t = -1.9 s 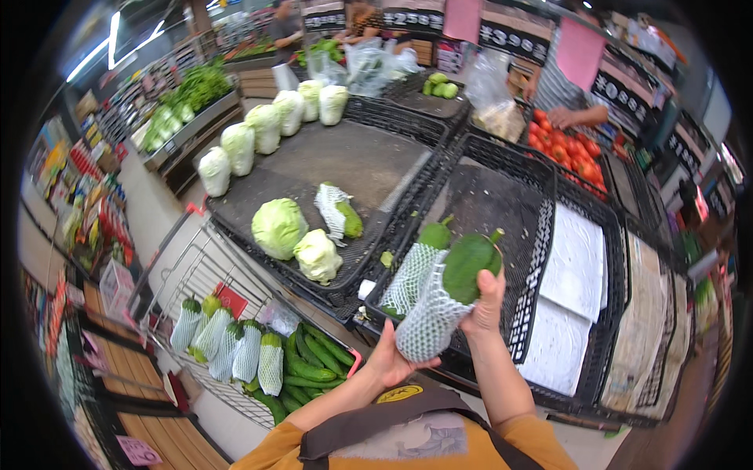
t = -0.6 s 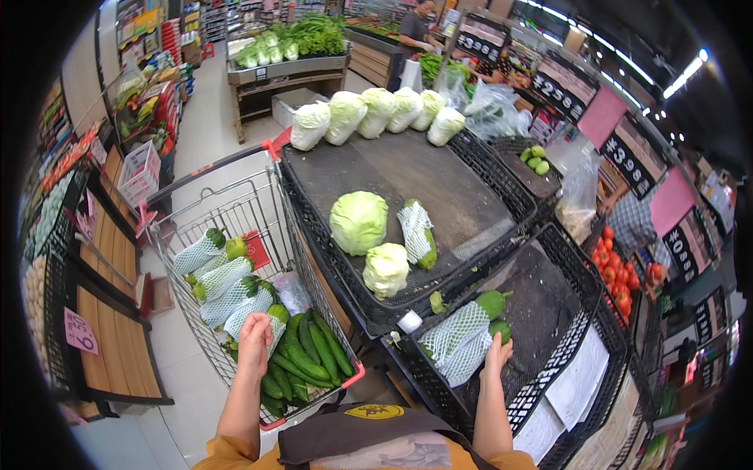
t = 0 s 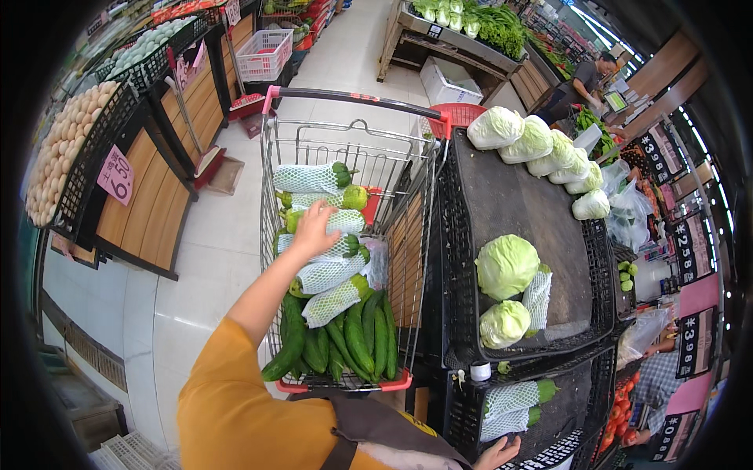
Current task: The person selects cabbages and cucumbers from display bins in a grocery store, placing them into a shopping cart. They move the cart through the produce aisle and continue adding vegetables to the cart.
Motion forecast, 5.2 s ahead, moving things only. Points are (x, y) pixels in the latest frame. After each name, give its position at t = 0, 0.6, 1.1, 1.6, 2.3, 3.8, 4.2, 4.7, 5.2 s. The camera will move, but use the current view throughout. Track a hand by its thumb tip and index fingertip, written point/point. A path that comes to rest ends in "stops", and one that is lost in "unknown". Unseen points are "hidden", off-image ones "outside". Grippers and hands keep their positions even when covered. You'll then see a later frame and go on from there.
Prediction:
dark green gourd in white foam net: (311, 177) (305, 181) (320, 153) (500, 400) (507, 436) (512, 441) stops
light green gourd in white foam net: (333, 221) (333, 221) (333, 221) (333, 221) (333, 221) (320, 234) (369, 298) (463, 380) (526, 466)
left hand: (338, 234)/(336, 210) (320, 197)/(321, 168) (331, 184)/(328, 146) (478, 426)/(514, 373) (486, 456)/(504, 441) (286, 260)/(299, 224) (318, 323)/(348, 280) (393, 392)/(415, 358) (501, 458)/(516, 428)
right hand: (505, 439)/(517, 438) (483, 444)/(490, 443) (486, 414)/(496, 411) (501, 417)/(539, 380) (545, 428)/(541, 424) (405, 317)/(423, 293) (379, 304)/(411, 263) (489, 405)/(517, 365) (526, 466)/(543, 447)

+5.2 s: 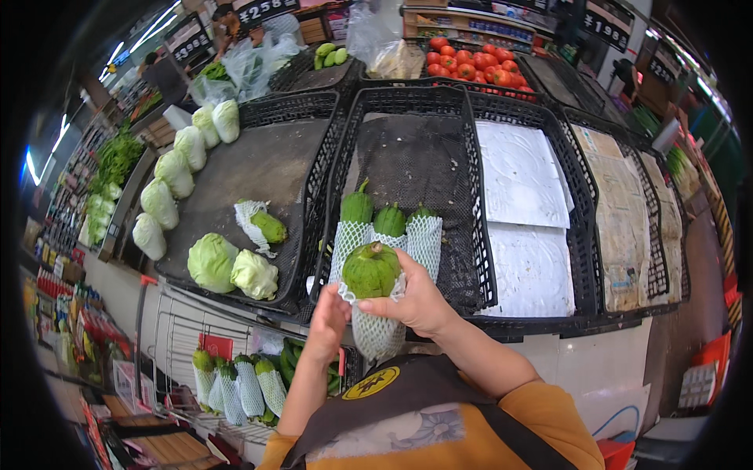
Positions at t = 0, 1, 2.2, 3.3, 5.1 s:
light green gourd in white foam net: (375, 296) (319, 293) (379, 269) (451, 256) (451, 256)
large yellow-green gourd in white foam net: (204, 376) (204, 376) (204, 376) (203, 381) (254, 344)
left hand: (348, 332)/(352, 280) (348, 303)/(274, 274) (369, 282)/(341, 248) (207, 371)/(190, 372) (231, 401)/(229, 365)
right hand: (361, 308)/(365, 259) (344, 322)/(324, 271) (394, 303)/(410, 245) (367, 304)/(360, 289) (245, 350)/(247, 298)

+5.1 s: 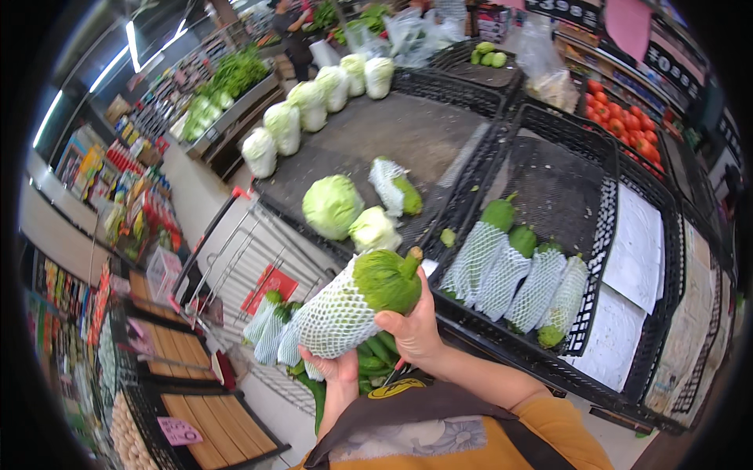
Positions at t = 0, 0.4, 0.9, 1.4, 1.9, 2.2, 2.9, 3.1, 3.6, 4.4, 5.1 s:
large yellow-green gourd in white foam net: (356, 303) (426, 281) (462, 179) (417, 134) (418, 162) stops
dark green gourd in white foam net: (271, 335) (271, 335) (271, 335) (271, 335) (271, 335) (275, 341) (331, 308) (454, 268) (500, 241) (464, 242) (464, 242)
green gourd in white foam net: hidden hidden hidden hidden hidden hidden hidden hidden hidden (278, 321) (298, 313)
left hand: (298, 348)/(310, 311) (339, 326)/(357, 288) (386, 320)/(385, 306) (306, 359)/(298, 359) (295, 323)/(278, 311) (302, 326)/(286, 314) (302, 283)/(311, 242) (413, 240)/(381, 193) (363, 331)/(345, 311) (277, 340)/(263, 317) (318, 317)/(272, 309)
right hand: (374, 313)/(389, 259) (447, 304)/(449, 239) (506, 146)/(487, 143) (414, 100)/(425, 95) (435, 134)/(439, 127) (481, 171)/(479, 166) (339, 356)/(362, 276) (437, 286)/(471, 242) (489, 229)/(535, 214) (485, 247)/(490, 221) (285, 334)/(276, 281)

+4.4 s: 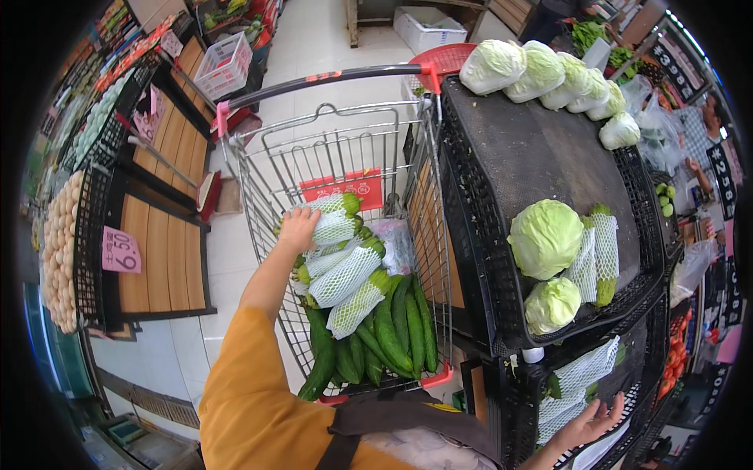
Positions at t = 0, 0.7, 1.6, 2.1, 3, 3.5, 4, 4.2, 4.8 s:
green gourd in white foam net: (327, 228) (474, 369) (582, 451) (648, 323) (606, 253) stops
dark green gourd in white foam net: (346, 273) (346, 273) (346, 273) (346, 273) (342, 263) (529, 424) (598, 455) (592, 421) (581, 395)
left hand: (311, 249)/(316, 213) (461, 356)/(443, 335) (550, 462)/(576, 423) (559, 389)/(566, 334) (364, 273)/(347, 254) (511, 434)/(535, 368) (489, 432)/(506, 403) (460, 414)/(469, 387) (369, 299)/(354, 278)
right hand: (599, 402)/(619, 395) (483, 426)/(547, 381) (593, 463)/(614, 426) (622, 334)/(656, 312) (609, 328)/(617, 319) (545, 424)/(575, 356) (632, 444)/(631, 428) (629, 399)/(624, 390) (612, 391)/(616, 389)

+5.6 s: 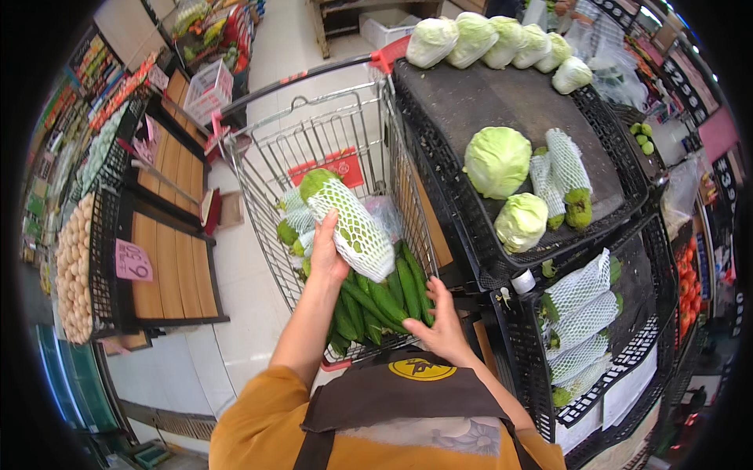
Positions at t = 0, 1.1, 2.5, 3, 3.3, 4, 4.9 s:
light green gourd in white foam net: (347, 223) (553, 349) (572, 366) (582, 338) (593, 346) stops
light green gourd in white foam net: (328, 233) (328, 233) (328, 233) (328, 233) (328, 233) (329, 238) (430, 266)
left hand: (334, 213)/(340, 205) (587, 374)/(594, 305) (591, 346)/(591, 297) (494, 322)/(494, 296) (404, 283)/(396, 268) (346, 249)/(336, 225) (414, 302)/(411, 226)
right hand: (412, 321)/(439, 277) (513, 404)/(563, 363) (570, 389)/(580, 360) (565, 357)/(592, 350) (606, 359)/(627, 353) (486, 299)/(485, 295) (423, 338)/(446, 275)

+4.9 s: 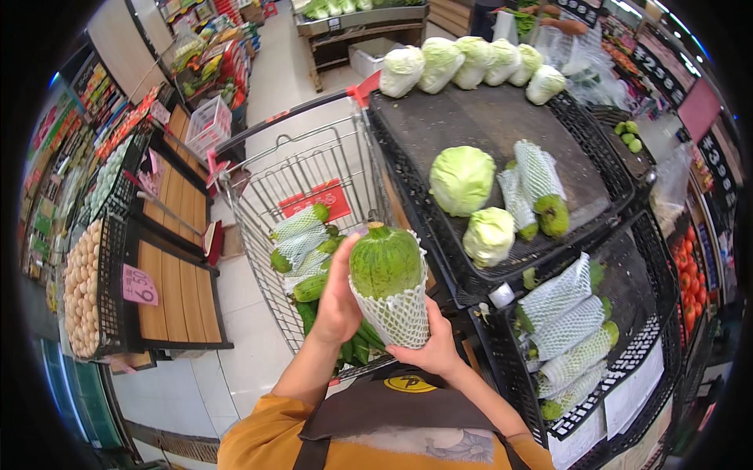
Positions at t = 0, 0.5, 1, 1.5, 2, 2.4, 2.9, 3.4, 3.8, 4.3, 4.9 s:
light green gourd in white foam net: (388, 283) (511, 347) (564, 372) (591, 377) stops
unwrapped green gourd: (311, 287) (311, 287) (311, 287) (311, 287) (311, 287) (329, 284) (326, 263) (347, 271) (394, 286) (506, 321) (543, 343)
left hand: (361, 313)/(367, 247) (522, 387)/(534, 309) (578, 411)/(588, 348) (563, 369)/(575, 328) (361, 302)/(355, 293) (326, 303)/(317, 279) (328, 298)/(309, 268) (316, 279)/(362, 259) (354, 295)/(414, 252) (428, 320)/(508, 254) (521, 398)/(554, 277)
right hand: (389, 352)/(410, 292) (479, 378)/(529, 351) (515, 401)/(568, 382) (563, 393)/(587, 393) (568, 370)/(592, 355) (445, 328)/(451, 308) (335, 283)/(368, 249) (345, 287)/(367, 221) (413, 318)/(444, 209) (496, 380)/(503, 295) (509, 391)/(527, 313)

